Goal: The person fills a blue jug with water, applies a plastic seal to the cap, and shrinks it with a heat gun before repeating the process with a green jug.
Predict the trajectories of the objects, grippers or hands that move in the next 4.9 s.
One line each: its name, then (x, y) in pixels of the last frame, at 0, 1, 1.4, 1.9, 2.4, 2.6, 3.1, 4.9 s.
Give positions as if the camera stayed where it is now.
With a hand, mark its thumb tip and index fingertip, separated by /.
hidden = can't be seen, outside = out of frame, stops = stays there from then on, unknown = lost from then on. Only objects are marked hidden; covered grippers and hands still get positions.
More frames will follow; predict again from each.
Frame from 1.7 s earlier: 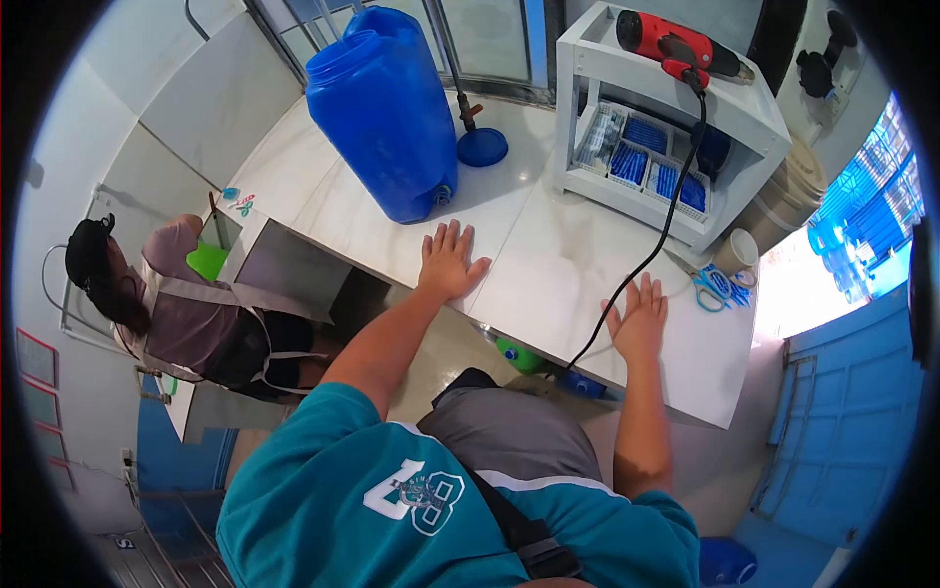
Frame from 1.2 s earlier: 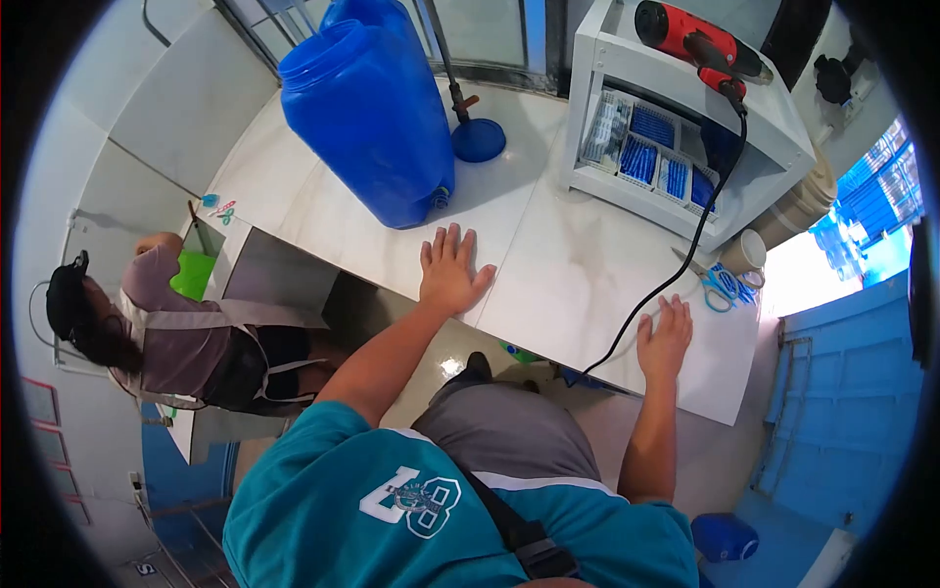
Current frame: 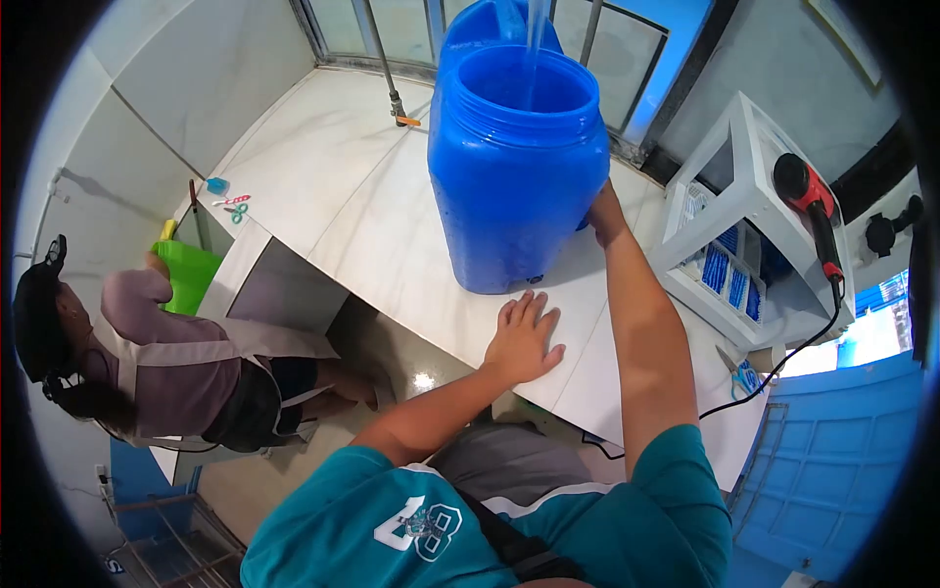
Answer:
right hand: (576, 181)/(590, 170) (551, 157)/(548, 137) (586, 171)/(588, 155) (581, 353)/(600, 321) (655, 383)/(679, 362) stops

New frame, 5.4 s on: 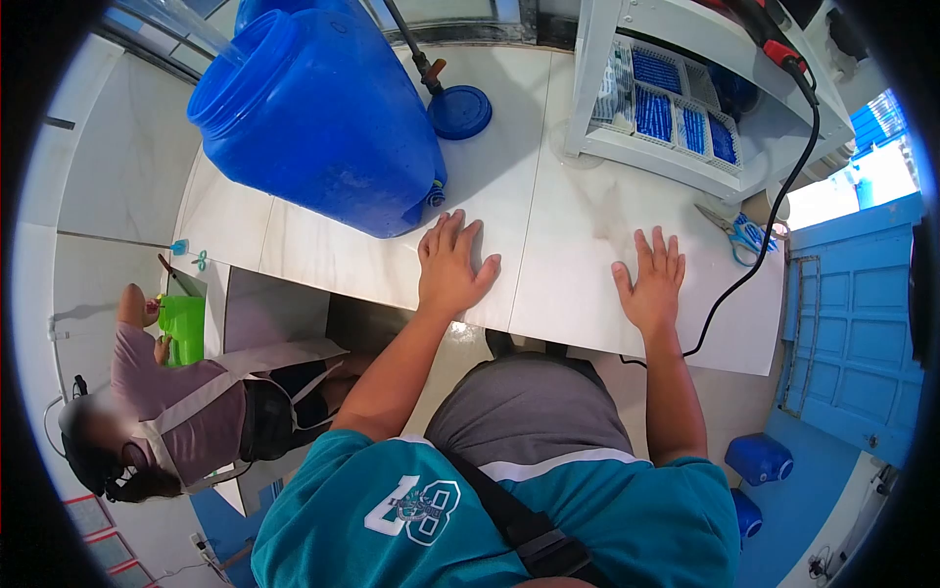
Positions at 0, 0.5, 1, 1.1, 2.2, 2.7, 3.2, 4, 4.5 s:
large blue water jug: (325, 125) (325, 125) (325, 125) (325, 125) (325, 125) (324, 113) (327, 124) (304, 174) (301, 158)
orange valve handle: (436, 69) (436, 69) (436, 69) (436, 69) (449, 63) (451, 85) stops
left hand: (493, 261)/(476, 223) (493, 260)/(476, 223) (491, 260)/(474, 223) (491, 260)/(473, 223) (215, 122)/(205, 98) (290, 1)/outside (249, 28)/(226, 47) (189, 138)/(171, 79) (292, 313)/(172, 283)

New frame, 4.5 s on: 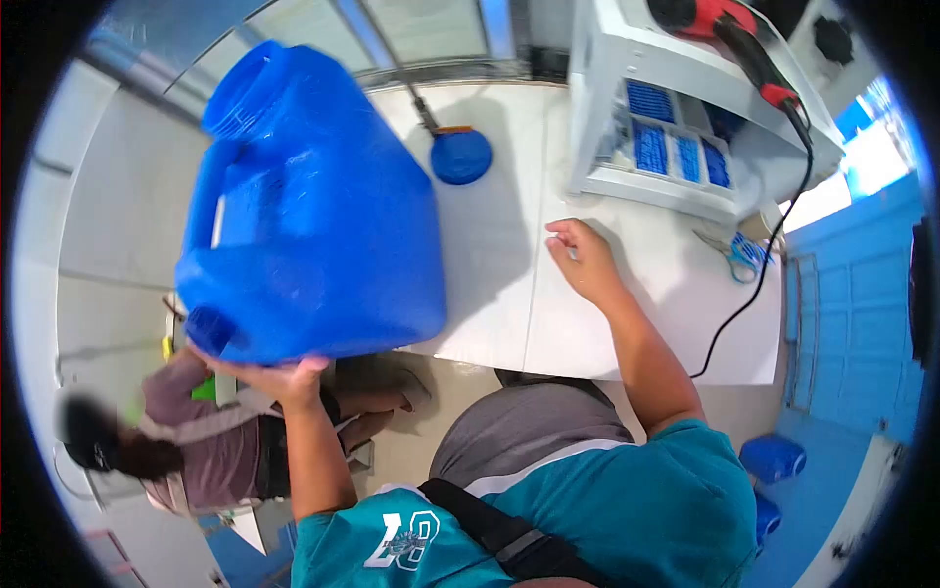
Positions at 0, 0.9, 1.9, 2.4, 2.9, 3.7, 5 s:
large blue water jug: (316, 213) (320, 232) stops
small blue shrink seal: hidden hidden (497, 287) (516, 271) (509, 302) (497, 305) (207, 327)
left hand: (326, 370)/(197, 339) (242, 340)/(188, 307) (483, 318)/(439, 249) (494, 309)/(466, 258) (480, 317)/(463, 269) (475, 319)/(447, 320) (222, 333)/(169, 289)
right hand: (548, 242)/(550, 227) (712, 155)/(715, 153) (541, 301)/(530, 263) (526, 296)/(530, 281) (519, 317)/(518, 305) (512, 306)/(518, 298) (811, 14)/(771, 5)

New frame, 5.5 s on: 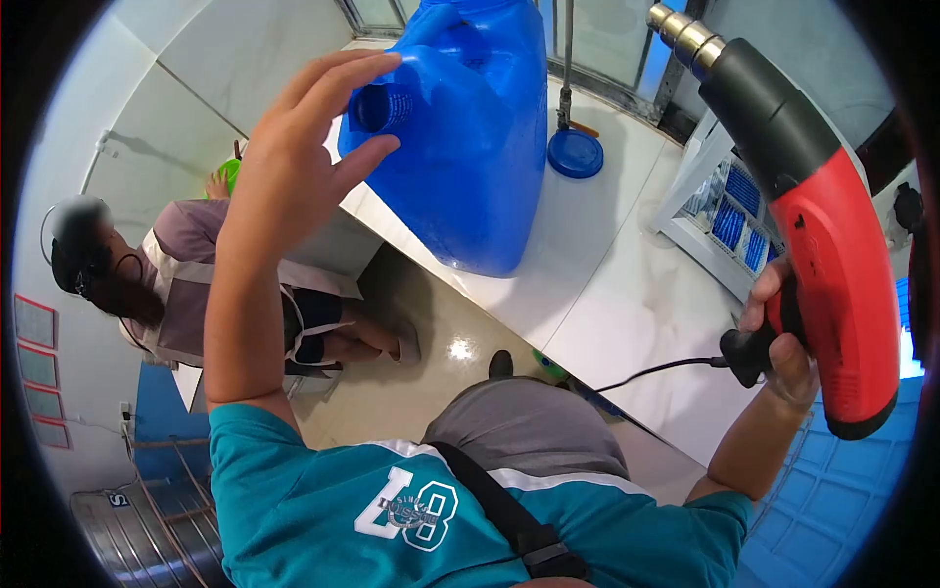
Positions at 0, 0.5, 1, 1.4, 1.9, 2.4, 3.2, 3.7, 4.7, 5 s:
large blue water jug: (458, 135) (458, 135) (458, 135) (458, 135) (458, 135) (458, 135) (458, 135) (461, 131) (474, 133) (477, 142)
red and black heat gun: (811, 220) (707, 228) (663, 230) (664, 237) (683, 237) (658, 213) (877, 160) (819, 140) stops
small blue shrink seal: (385, 107) (391, 110) (384, 113) (385, 113) (385, 113) (385, 113) (394, 110) (348, 147) stops
left hand: (385, 131)/(395, 56) (384, 133)/(407, 69) (393, 145)/(394, 51) (401, 152)/(371, 39) (375, 128)/(323, 32) (399, 144)/(340, 45) (399, 139)/(391, 64) (450, 37)/(428, 28) (390, 58)/(404, 49) (412, 265)/(370, 236)
right hand: (781, 338)/(780, 242) (711, 338)/(694, 260) (692, 314)/(658, 258) (678, 351)/(639, 284) (692, 344)/(666, 265) (686, 344)/(650, 249) (864, 181)/(853, 172) (829, 163)/(844, 148) (584, 90)/(555, 105) (572, 103)/(553, 117)

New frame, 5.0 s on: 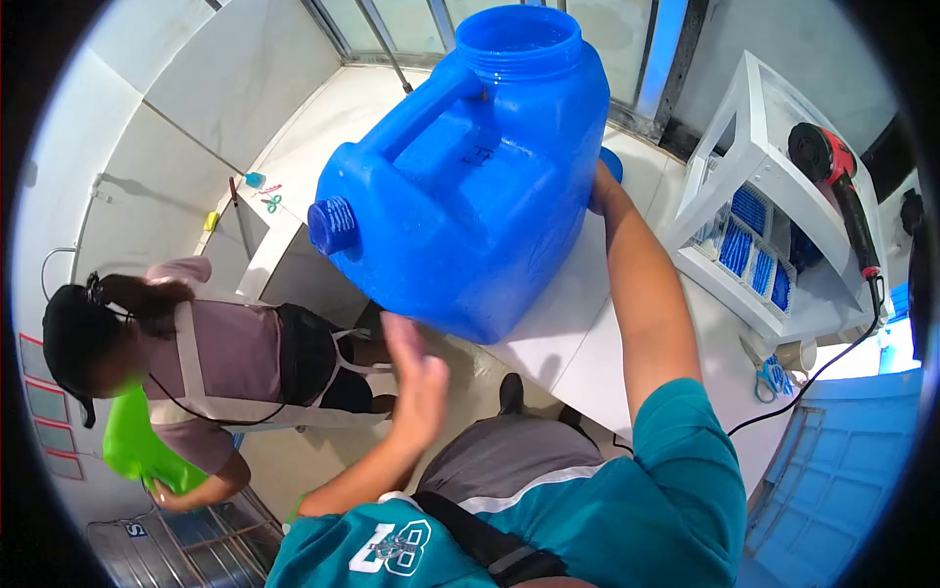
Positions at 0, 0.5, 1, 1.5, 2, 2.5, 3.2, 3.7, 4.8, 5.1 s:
large blue water jug: (473, 179) (477, 169) (490, 159) (483, 155) (473, 150) (479, 172) stops
round blue jug lid: (609, 166) (609, 166) (609, 166) (609, 166) (598, 179) (642, 157) (491, 95) (472, 95) (445, 97) (445, 97)
white printed shrink seal band: hidden hidden hidden hidden hidden hidden hidden hidden (699, 303) (658, 315)
left hand: (413, 337)/(368, 301) (359, 246)/(380, 233) unknown
right hand: (570, 134)/(550, 147) (610, 191)/(581, 201) (497, 315)/(562, 275) (578, 266)/(596, 248) (584, 206)/(617, 182) (631, 204)/(674, 167) (739, 229)/(741, 217) (704, 223)/(706, 209) (728, 295)/(713, 266) (692, 336)/(696, 320)

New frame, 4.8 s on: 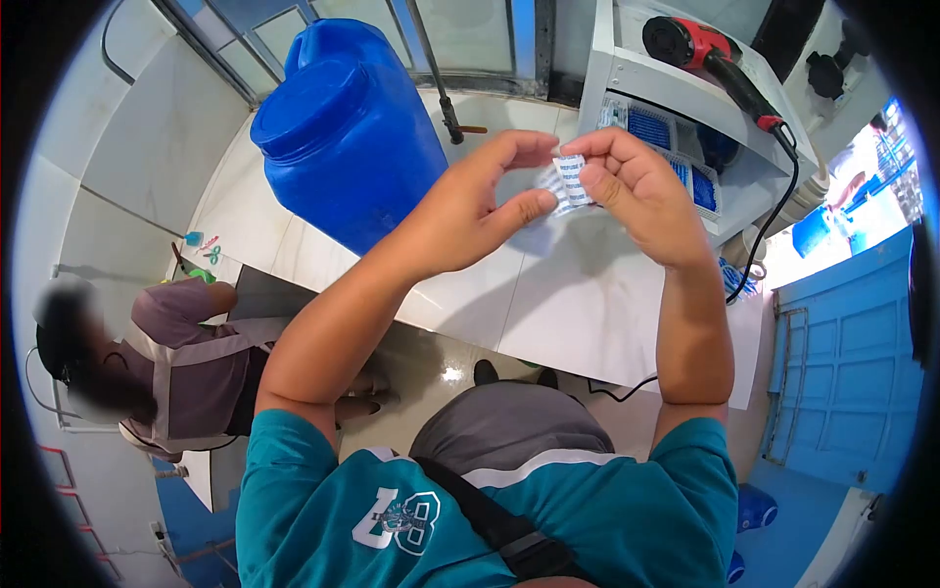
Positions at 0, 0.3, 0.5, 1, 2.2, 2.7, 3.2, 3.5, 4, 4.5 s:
red and black heat gun: (696, 49) (696, 49) (696, 49) (696, 49) (696, 49) (696, 49) (696, 49) (696, 49) (690, 47) (712, 13)
white printed shrink seal band: (561, 188) (513, 204) (477, 237) (297, 40) (282, 107) (292, 104) (302, 107) (306, 110) (316, 108) (315, 106)
left hand: (552, 201)/(551, 154) (503, 200)/(493, 177) (450, 247)/(445, 234) (249, 74)/(254, 65) (257, 174)/(223, 105) (316, 125)/(219, 106) (303, 142)/(235, 103) (293, 145)/(232, 93) (323, 153)/(331, 32) (328, 143)/(343, 27)
right hand: (585, 168)/(566, 153) (546, 206)/(555, 198) (527, 228)/(549, 205) (311, 15)/(326, 18) (320, 140)/(303, 58) (316, 120)/(342, 47) (327, 112)/(359, 50) (336, 113)/(366, 48) (692, 24)/(716, 6) (715, 43)/(721, 50)

